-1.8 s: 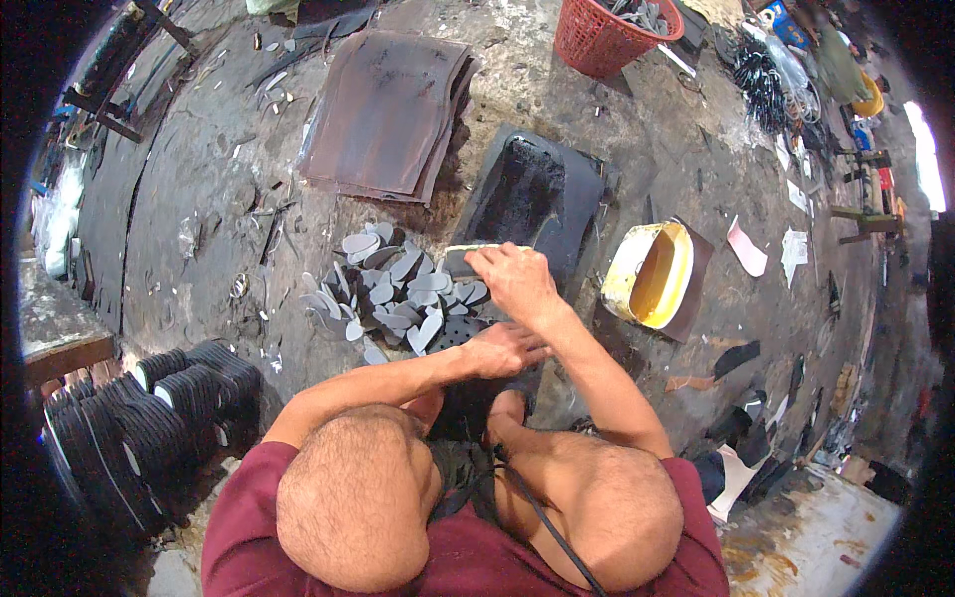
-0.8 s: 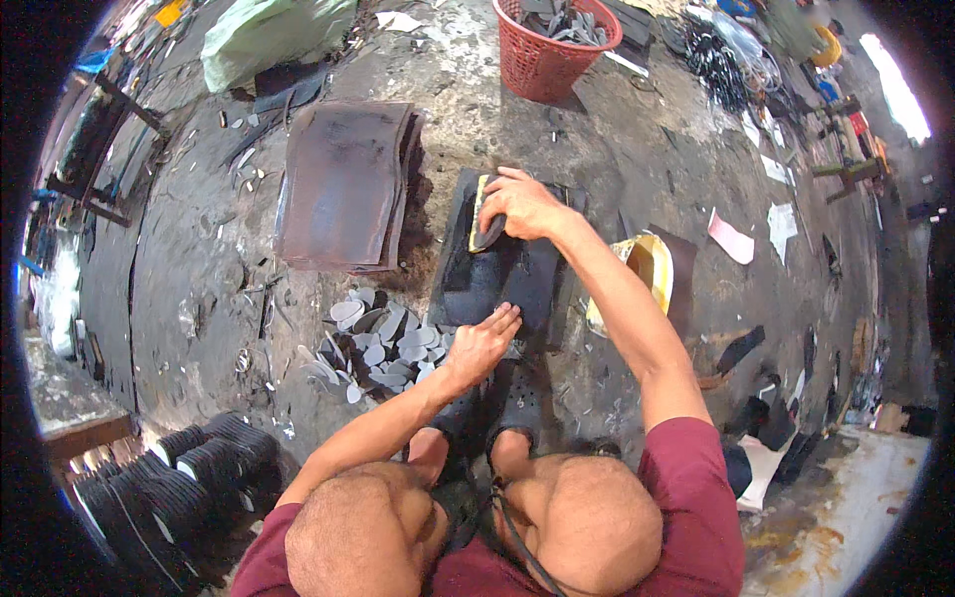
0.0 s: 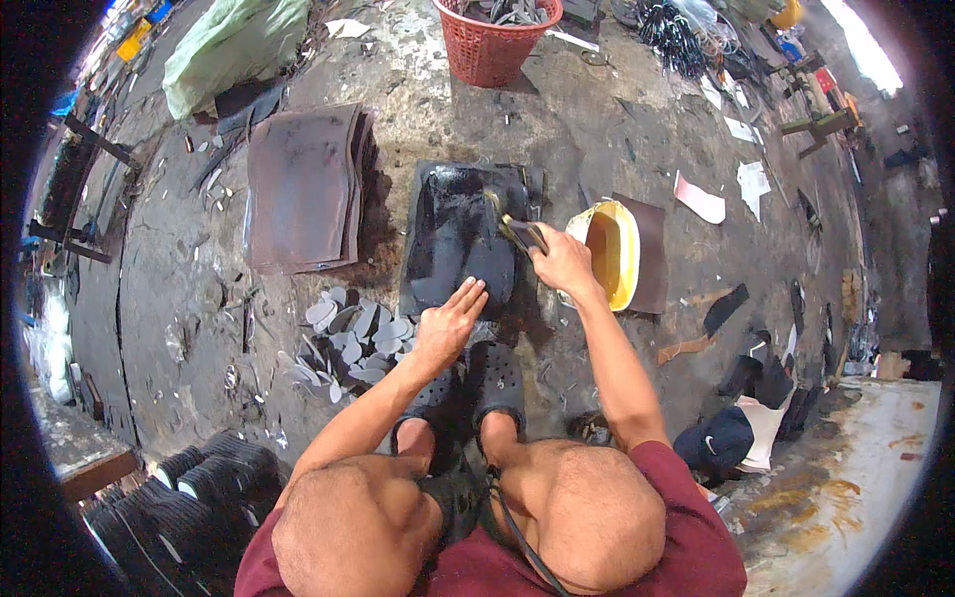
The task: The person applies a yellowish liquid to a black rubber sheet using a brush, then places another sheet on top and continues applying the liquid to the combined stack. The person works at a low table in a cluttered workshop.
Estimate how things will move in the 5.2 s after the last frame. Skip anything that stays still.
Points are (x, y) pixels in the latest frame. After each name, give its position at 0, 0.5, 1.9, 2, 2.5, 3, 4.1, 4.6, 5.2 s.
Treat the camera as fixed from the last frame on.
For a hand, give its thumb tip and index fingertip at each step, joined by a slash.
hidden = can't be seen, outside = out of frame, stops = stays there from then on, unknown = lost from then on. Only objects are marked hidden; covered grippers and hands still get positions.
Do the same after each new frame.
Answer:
flat glue spreader: (521, 234) (499, 265) (465, 293) (468, 298) (473, 302) (480, 299) (620, 223) (558, 182) (474, 214)
black rubber sheet: (469, 239) (469, 239) (469, 239) (469, 239) (465, 229) (466, 230) (446, 129) (450, 123) (450, 123)
left hand: (469, 315)/(482, 295) (443, 299)/(462, 280) (410, 279)/(403, 261) (415, 280)/(404, 262) (423, 283)/(400, 257) (421, 275)/(409, 252) (411, 152)/(407, 151) (458, 200)/(458, 178) (463, 310)/(468, 276)
right hand: (531, 248)/(526, 225) (517, 277)/(510, 259) (488, 305)/(462, 290) (487, 312)/(462, 297) (491, 319)/(466, 306) (505, 319)/(495, 294) (626, 233)/(629, 219) (557, 196)/(565, 177) (494, 232)/(493, 209)

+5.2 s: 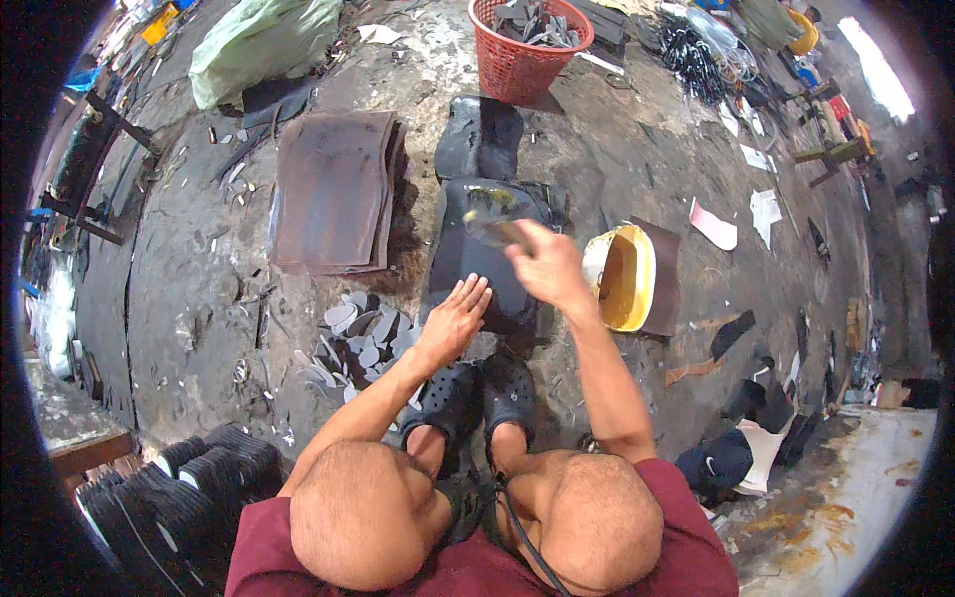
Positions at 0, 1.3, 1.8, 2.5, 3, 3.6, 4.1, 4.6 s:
flat glue spreader: (498, 233) (672, 248) (535, 219) (409, 319) (439, 265) (485, 229) (513, 207) (533, 246)
left hand: (480, 325)/(487, 292) (464, 321)/(473, 288) (464, 335)/(478, 313) (479, 340)/(493, 313) (481, 343)/(500, 318) (501, 340)/(517, 315) (491, 339)/(507, 321) (486, 336)/(504, 315)
right hand: (517, 252)/(517, 229) (685, 264)/(694, 241) (528, 229)/(547, 205) (437, 299)/(408, 301) (464, 267)/(444, 258) (519, 241)/(489, 224) (540, 209)/(516, 205) (545, 266)/(541, 244)

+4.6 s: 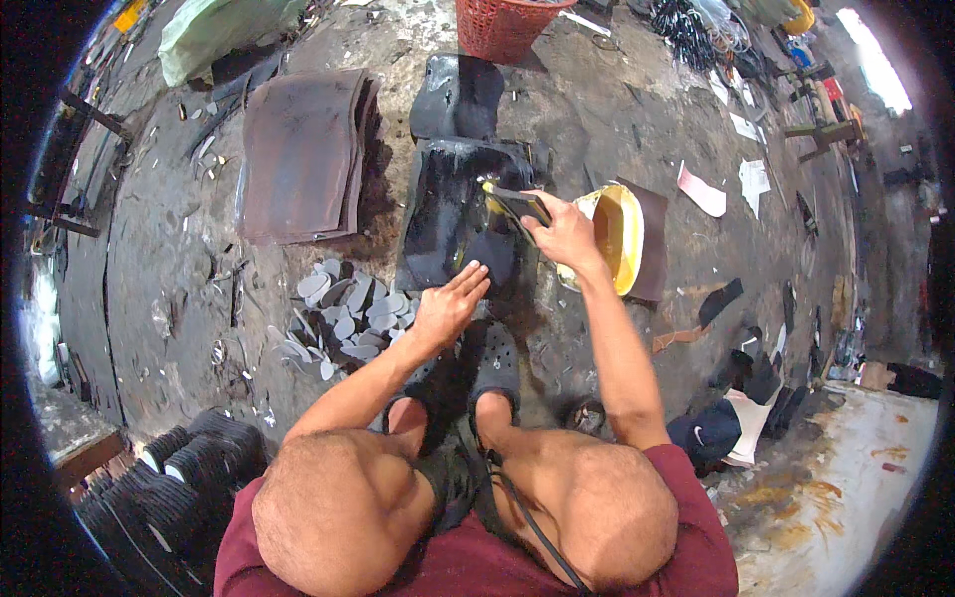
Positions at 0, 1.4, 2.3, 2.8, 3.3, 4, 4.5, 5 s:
flat glue spreader: (515, 206) (477, 156) (466, 308) (618, 201) (631, 203) (503, 148) (503, 170) (392, 256)
black rubber sheet: (466, 216) (466, 216) (466, 216) (497, 122) (463, 102) (455, 99) stops
left hand: (467, 302)/(485, 280) (413, 288)/(406, 262) (404, 278)/(404, 265) (466, 123)/(447, 103) (429, 129)/(423, 125) (455, 273)/(461, 242) (448, 301)/(463, 273) (445, 302)/(462, 272)
right hand: (528, 227)/(523, 204) (496, 171)/(483, 153) (497, 325)/(479, 301) (609, 210)/(624, 187) (625, 211)/(637, 191) (502, 148)/(512, 129) (494, 177)/(511, 162) (415, 233)/(393, 233)

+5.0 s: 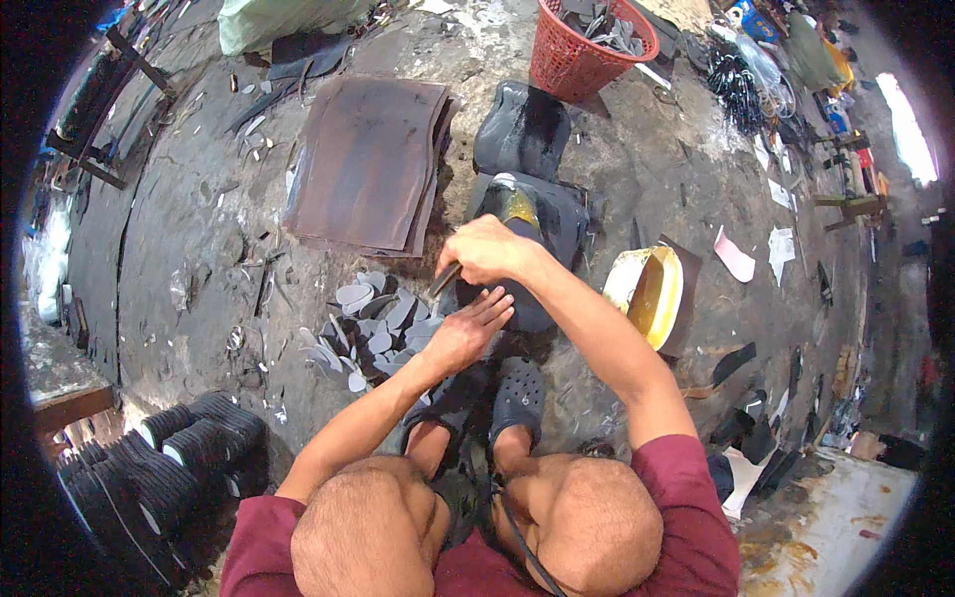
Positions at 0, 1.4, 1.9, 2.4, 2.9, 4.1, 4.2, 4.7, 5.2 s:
flat glue spreader: (446, 278) (459, 313) (546, 194) (563, 208) (566, 254) (487, 271) (543, 186) (507, 293) (516, 323)
left hand: (489, 331)/(511, 306) (525, 386)/(548, 366) (510, 336)/(528, 316) (508, 336)/(528, 315) (509, 325)/(532, 305) (449, 290)/(449, 267) stops
right hand: (474, 260)/(450, 254) (483, 323)/(476, 300) (563, 210)/(537, 197) (584, 223)/(563, 210) (579, 271)/(580, 248) (521, 268)/(503, 248) (549, 215)/(533, 193) (535, 304)/(510, 287) (531, 338)/(508, 321)

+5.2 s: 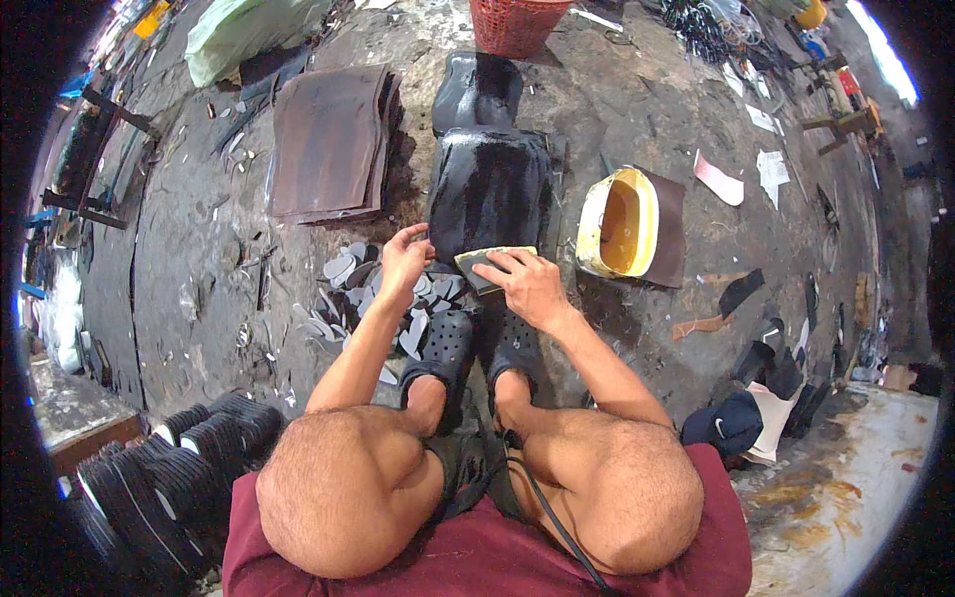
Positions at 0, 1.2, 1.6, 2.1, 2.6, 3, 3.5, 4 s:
flat glue spreader: (488, 267) (636, 189) (570, 141) (534, 169) (419, 202) (475, 138) (461, 162) (437, 283)
black rubber sheet: (489, 200) (471, 94) (479, 92) stops
left hand: (429, 247)/(426, 225) (447, 123)/(437, 111) (485, 202)/(485, 170) (469, 287)/(485, 257) (470, 291)/(486, 260) (478, 284)/(498, 250) (481, 287)/(497, 254) (510, 348)/(529, 328)
right hand: (507, 280)/(480, 266) (629, 200)/(641, 178) (561, 146)/(578, 134) (524, 175)/(541, 162) (445, 197)/(430, 196) (494, 153)/(482, 140) (470, 178)/(461, 173) (457, 293)/(440, 277)

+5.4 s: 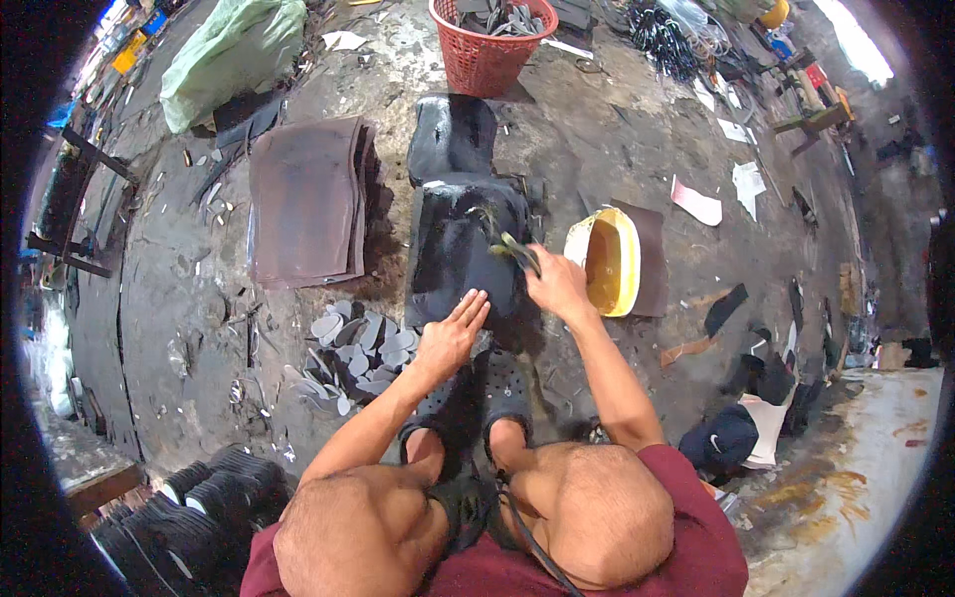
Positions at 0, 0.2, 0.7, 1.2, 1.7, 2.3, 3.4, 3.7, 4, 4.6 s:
flat glue spreader: (519, 252) (505, 203) (493, 324) (441, 240) (458, 271) (470, 326) (602, 253) (609, 241) (631, 252) (518, 189)
black rubber sheet: (467, 251) (467, 251) (467, 251) (467, 251) (467, 251) (467, 251) (488, 183) (453, 107) (452, 130) (462, 127)
left hand: (463, 334)/(487, 303) (461, 326)/(486, 294) (426, 316)/(436, 291) (456, 353)/(475, 304) (409, 318)/(410, 297) (414, 325)/(411, 303) (457, 188)/(444, 168) (436, 128)/(425, 117) (406, 161)/(392, 150) (459, 310)/(471, 279)
right hand: (526, 258)/(525, 236) (517, 224)/(514, 203) (511, 339)/(494, 321) (465, 236)/(445, 223) (483, 280)/(461, 267) (488, 342)/(459, 326) (602, 262)/(611, 245) (618, 256)/(621, 247) (629, 267)/(632, 255) (528, 204)/(529, 182)

